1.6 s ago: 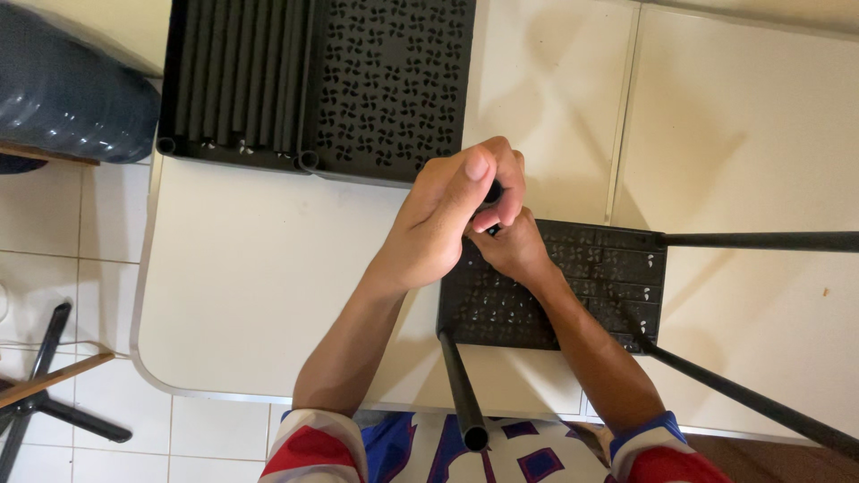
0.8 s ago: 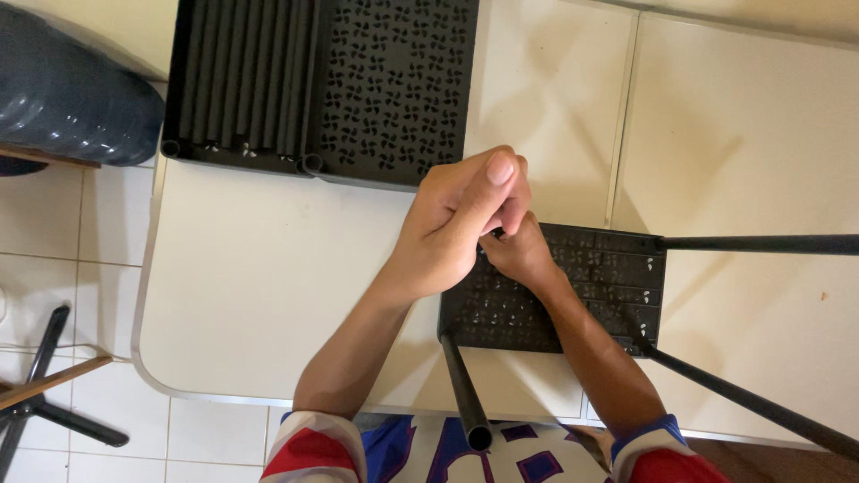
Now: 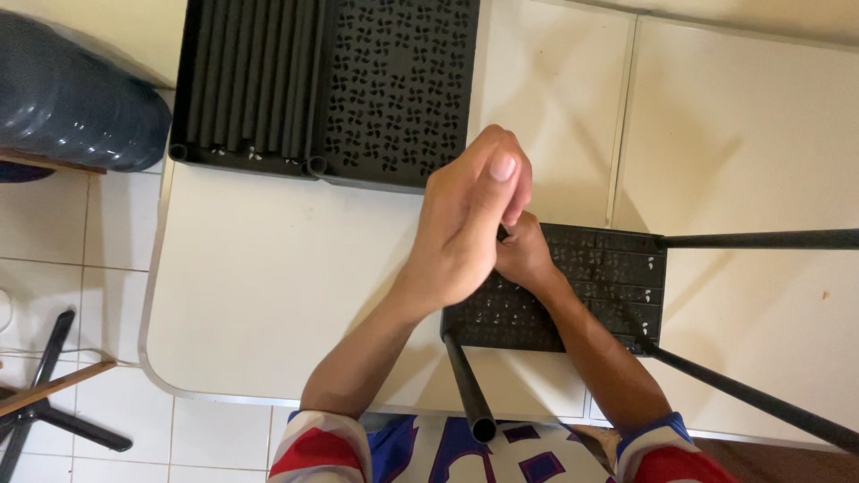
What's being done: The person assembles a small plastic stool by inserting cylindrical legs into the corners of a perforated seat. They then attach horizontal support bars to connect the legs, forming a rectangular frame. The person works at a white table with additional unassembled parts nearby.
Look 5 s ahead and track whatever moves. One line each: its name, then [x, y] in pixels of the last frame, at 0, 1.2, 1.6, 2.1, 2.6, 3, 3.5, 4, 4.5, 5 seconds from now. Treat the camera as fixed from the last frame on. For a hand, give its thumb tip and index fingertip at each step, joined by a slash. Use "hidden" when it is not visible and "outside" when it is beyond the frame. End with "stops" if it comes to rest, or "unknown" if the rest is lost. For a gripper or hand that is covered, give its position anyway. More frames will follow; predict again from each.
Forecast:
black plastic tube leg: [491, 212] [487, 208] [486, 210] [480, 207] stops
left hand: [498, 162]/[509, 204] [475, 166]/[496, 216] [472, 138]/[467, 225] [462, 193]/[503, 187] [471, 148]/[474, 226] [486, 135]/[484, 218] [461, 154]/[480, 223] [494, 134]/[468, 218] [460, 176]/[496, 196] [471, 148]/[474, 225]
right hand: [471, 238]/[476, 214] [467, 230]/[466, 213] [467, 232]/[467, 217] [459, 236]/[454, 211] [464, 229]/[462, 212] [460, 231]/[463, 209] [463, 228]/[463, 213] [459, 227]/[465, 216] [461, 227]/[456, 207] [465, 229]/[465, 212]

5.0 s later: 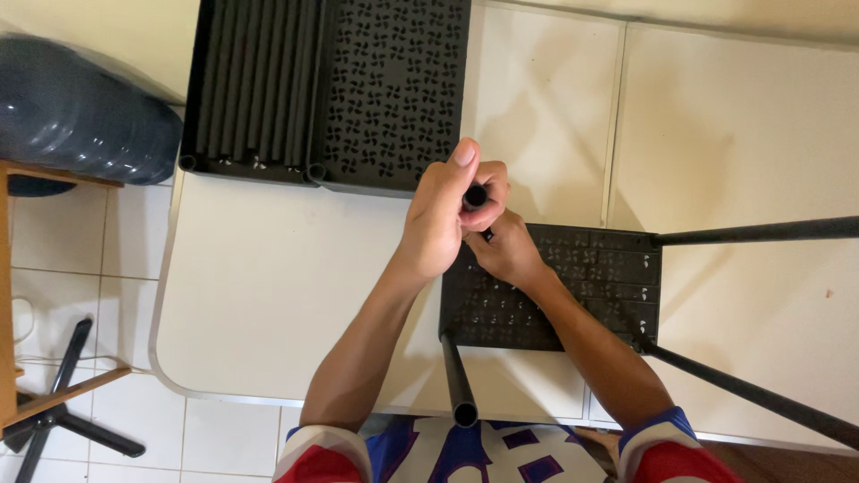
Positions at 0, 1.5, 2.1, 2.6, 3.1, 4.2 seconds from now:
left hand: [461, 145]/[467, 221] [478, 137]/[457, 213] [466, 170]/[477, 215] [443, 139]/[458, 224] [410, 187]/[490, 198] [427, 154]/[488, 210]

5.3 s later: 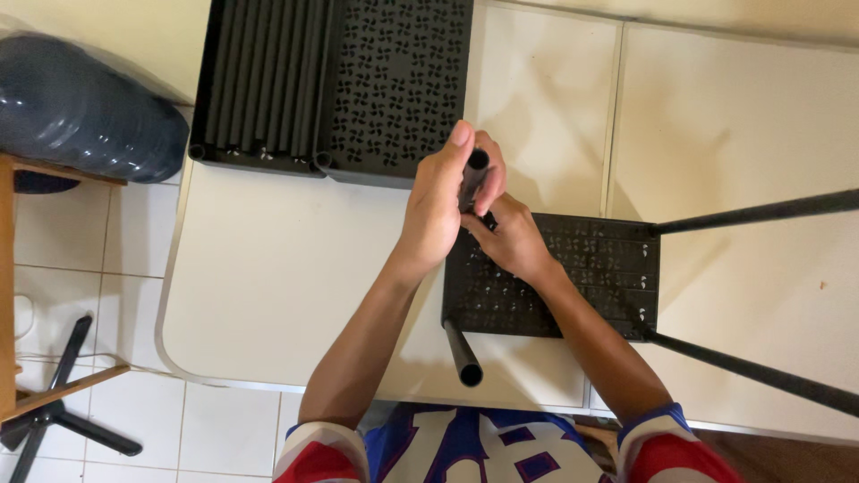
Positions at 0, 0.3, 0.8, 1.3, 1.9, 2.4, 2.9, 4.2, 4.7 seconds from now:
black perforated tray with legs attached: [552, 275] [550, 280] [575, 286] [590, 290] [645, 276] [734, 242] [759, 219] [756, 211] [750, 214]
black plastic tube leg: [471, 181] [474, 193] [474, 193] [495, 184] [544, 163] [664, 95] [717, 39] [841, 91] hidden
left hand: [455, 126]/[483, 194] [448, 183]/[449, 122] [446, 338]/[458, 276] [470, 324]/[461, 294] [520, 311]/[503, 288] [577, 262]/[571, 240] [571, 213]/[562, 195] [620, 358]/[635, 335] [550, 345]/[554, 327]
right hand: [462, 221]/[468, 198] [470, 245]/[472, 198] [672, 331]/[685, 316] [741, 330]/[780, 316] [789, 325]/[815, 305] [820, 349]/[839, 336] [751, 350]/[780, 343] [617, 331]/[647, 311] [739, 332]/[792, 330]

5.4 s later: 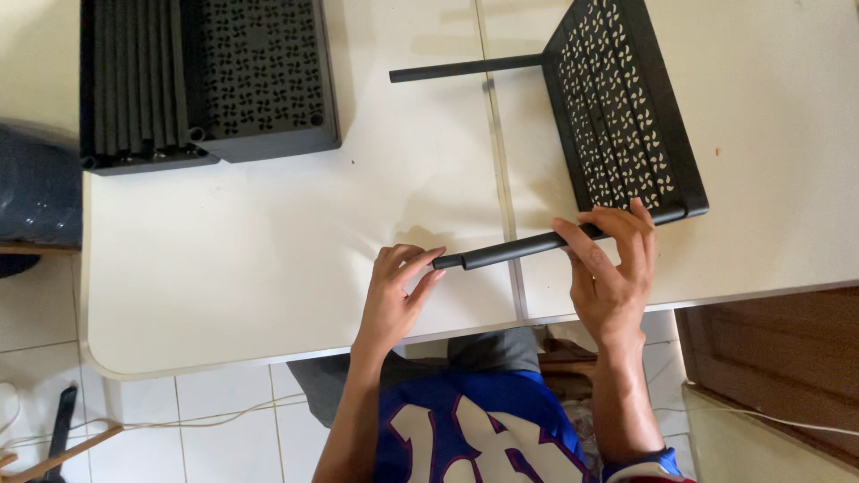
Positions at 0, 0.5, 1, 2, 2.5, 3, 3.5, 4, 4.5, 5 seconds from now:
black perforated tray with legs attached: [620, 114] [633, 124] [623, 119] [571, 112] stops
black perforated plastic tray: [260, 56] [260, 56] [260, 56] [260, 56] [260, 56] [261, 48] [264, 50] [235, 63] [250, 178] [286, 227]
left hand: [444, 272]/[443, 249] [444, 270]/[447, 250] [428, 269]/[422, 248] [249, 238]/[230, 218] [227, 175]/[212, 149] [214, 173]/[219, 143] [208, 180]/[219, 156] [194, 222]/[212, 188] [229, 353]/[238, 322] [230, 354]/[186, 332]
right hand: [565, 239]/[559, 220] [557, 248]/[544, 229] [531, 247]/[528, 225] [311, 249]/[288, 225] [316, 161]/[292, 134] [329, 153]/[309, 141] [342, 158]/[312, 149] [322, 169]/[301, 161] [314, 214]/[329, 174] [343, 258]/[347, 220]

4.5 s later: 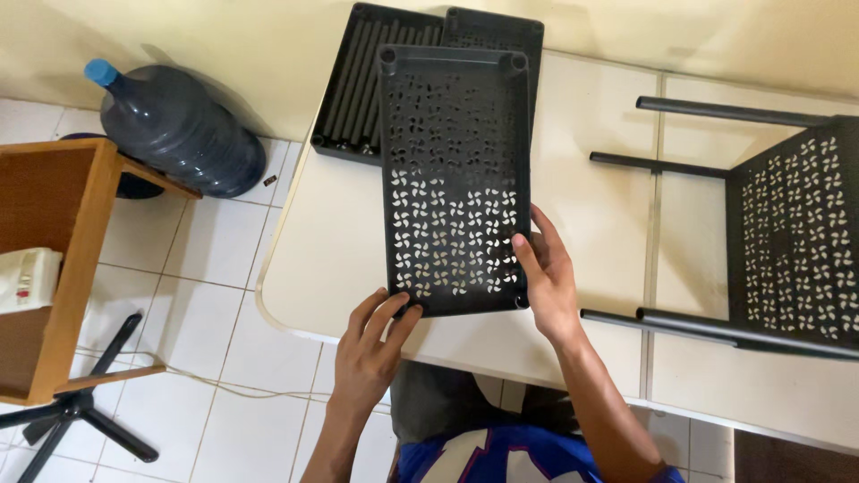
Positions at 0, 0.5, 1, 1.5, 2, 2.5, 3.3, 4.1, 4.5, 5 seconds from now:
black perforated plastic tray: [456, 185] [454, 236] [472, 259] [473, 260] [484, 234] [458, 241] [441, 250] [457, 249] [460, 249] [475, 238]
left hand: [384, 331]/[415, 306] [409, 333]/[384, 298] [408, 323]/[397, 284] [407, 322]/[398, 283] [428, 316]/[400, 277] [500, 353]/[487, 303] [386, 320]/[396, 291] [402, 306]/[407, 271] [405, 304]/[412, 271] [410, 276]/[421, 250]
right hand: [517, 237]/[529, 207] [525, 283]/[530, 251] [548, 307]/[551, 275] [547, 309]/[551, 273] [543, 331]/[552, 285] [483, 365]/[512, 321] [534, 292]/[537, 257] [546, 303]/[547, 274] [548, 305]/[550, 275] [560, 340]/[571, 291]

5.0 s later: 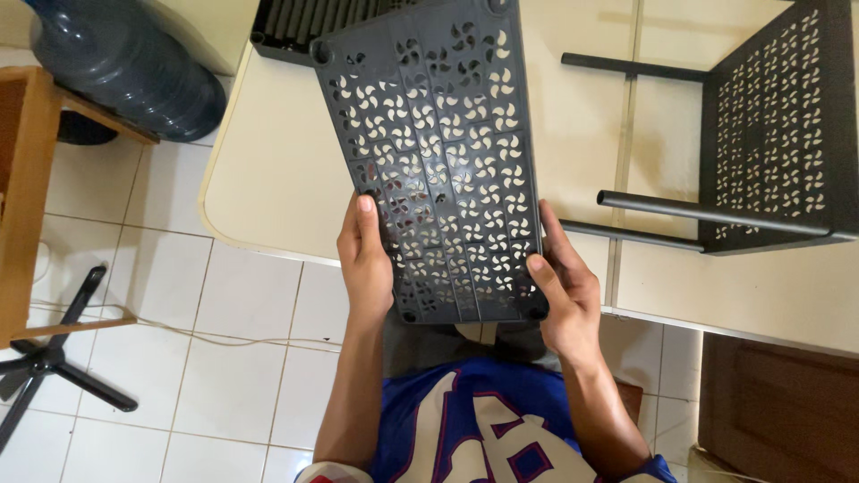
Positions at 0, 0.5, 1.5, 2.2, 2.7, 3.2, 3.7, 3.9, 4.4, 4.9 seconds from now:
black perforated tray with legs attached: [776, 127] [776, 127] [776, 127] [805, 149] [795, 156] [789, 160] [784, 180] [785, 178] [777, 172] [786, 177]
black perforated plastic tray: [440, 161] [539, 123] [559, 114] [572, 128] [576, 139] [573, 145] [581, 149] stops
left hand: [365, 199]/[379, 173] [554, 288]/[533, 198] [548, 268]/[544, 210] [553, 258]/[555, 204] [562, 256]/[564, 208] [560, 255]/[567, 211] [569, 259]/[575, 218] [567, 261]/[574, 223] [567, 258]/[577, 218] [566, 259]/[580, 221]
right hand: [533, 259]/[544, 208] [582, 240]/[603, 185] [569, 232]/[574, 172] [597, 254]/[613, 224] [595, 249]/[607, 222] [593, 255]/[604, 228] [591, 248]/[620, 263] [595, 241]/[619, 257] [599, 265]/[617, 255] [604, 233]/[630, 261]

